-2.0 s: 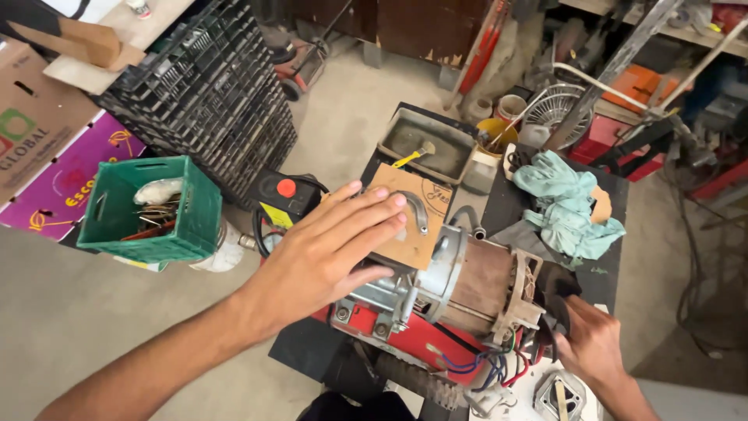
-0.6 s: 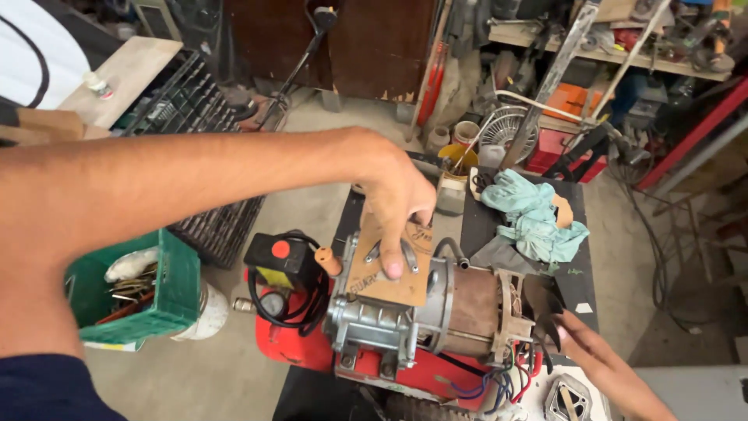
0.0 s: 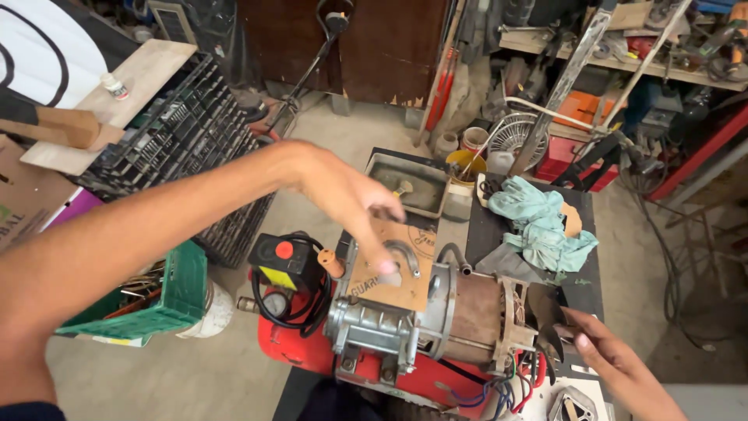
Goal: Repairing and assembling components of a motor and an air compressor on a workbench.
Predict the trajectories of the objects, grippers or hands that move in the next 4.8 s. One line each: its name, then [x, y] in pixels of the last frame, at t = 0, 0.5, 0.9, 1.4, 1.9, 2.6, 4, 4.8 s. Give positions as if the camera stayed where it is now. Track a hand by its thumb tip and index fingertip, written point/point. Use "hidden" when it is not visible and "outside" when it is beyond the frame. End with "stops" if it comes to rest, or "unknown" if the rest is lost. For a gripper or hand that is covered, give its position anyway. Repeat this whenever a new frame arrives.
left hand: [395, 266]/[405, 225] [396, 266]/[406, 255] [395, 262]/[410, 267] [392, 262]/[405, 270] [390, 261]/[409, 253] [395, 263]/[417, 266] [390, 263]/[406, 264] [390, 264]/[399, 265]
right hand: [577, 335]/[565, 325] [562, 353]/[566, 317] [533, 380]/[555, 334] [529, 379]/[546, 319] [532, 375]/[533, 353] [582, 307]/[551, 381] [541, 361]/[551, 364] [538, 367]/[537, 322]

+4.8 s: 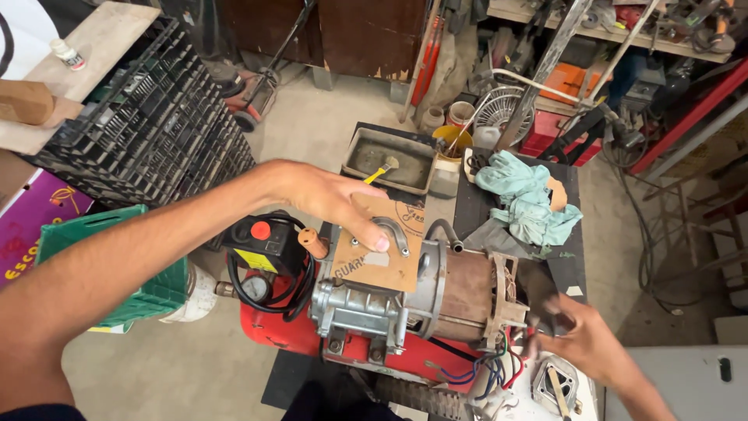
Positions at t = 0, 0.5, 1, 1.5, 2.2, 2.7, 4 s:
black motor fan: [540, 296] [553, 296] [546, 299] [555, 307] [550, 312] [550, 312] hidden
left hand: [380, 247]/[390, 247] [382, 246]/[400, 254] [361, 250]/[398, 254] [320, 235]/[417, 222] [299, 265]/[321, 207] [328, 307]/[361, 228] [348, 303]/[370, 259]
right hand: [530, 343]/[529, 299] [558, 298]/[569, 317] [568, 333]/[548, 336] [574, 335]/[558, 324] [603, 417]/[630, 415] [412, 322]/[432, 214] [394, 303]/[400, 222]

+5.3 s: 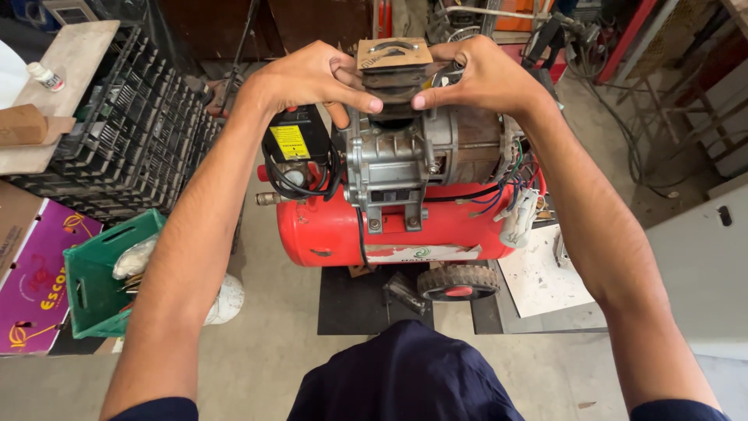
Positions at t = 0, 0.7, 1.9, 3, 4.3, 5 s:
finned cylinder block with cardboard gasket: [394, 70] [396, 65] [396, 59] [364, 40] [389, 49] [396, 70]
left hand: [379, 108]/[348, 95] [385, 89]/[355, 100] [384, 88]/[376, 93] [349, 71]/[322, 81] [367, 96]/[413, 77] [370, 87]/[408, 61]
right hand: [413, 106]/[405, 73] [411, 85]/[400, 68] [412, 85]/[414, 75] [405, 100]/[415, 56] [350, 88]/[425, 61] [370, 126]/[433, 103]

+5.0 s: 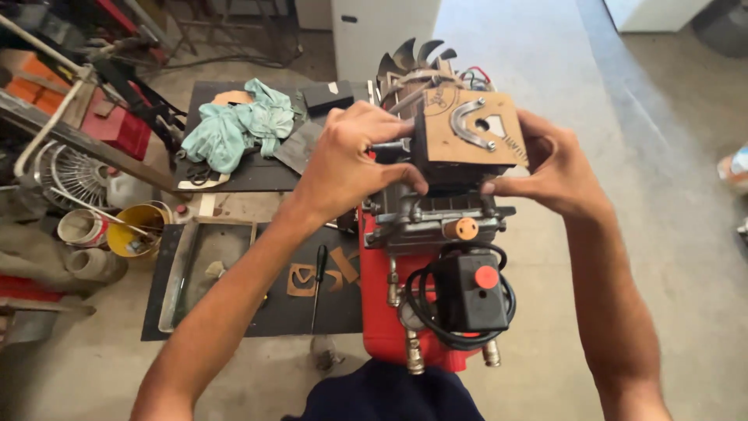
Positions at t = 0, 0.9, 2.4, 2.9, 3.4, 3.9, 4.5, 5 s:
finned cylinder block with cardboard gasket: [469, 136] [491, 140] [480, 147] [473, 150] [462, 155] stops
left hand: [425, 191]/[418, 135] [437, 154]/[434, 154] [402, 36]/[404, 24] [395, 55]/[403, 50] [384, 64]/[391, 56] [354, 88]/[360, 84] [412, 205]/[406, 141] [415, 207]/[405, 143]
right hand: [474, 195]/[481, 116] [501, 197]/[512, 120] [489, 199]/[500, 122] [486, 201]/[497, 119] [476, 205]/[483, 123] [491, 207]/[501, 126] [480, 203]/[484, 137] [482, 200]/[490, 137]

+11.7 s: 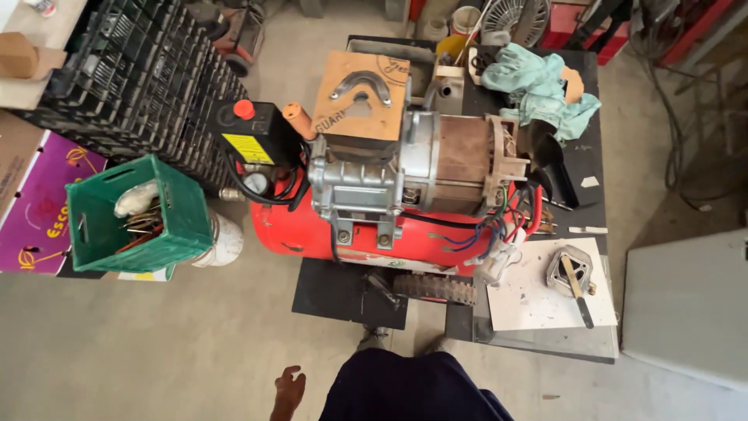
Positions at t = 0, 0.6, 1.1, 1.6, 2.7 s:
left hand: [301, 373]/[301, 366] [297, 375]/[297, 370] [290, 368]/[288, 360] [254, 294]/[248, 284] [308, 250]/[291, 226]

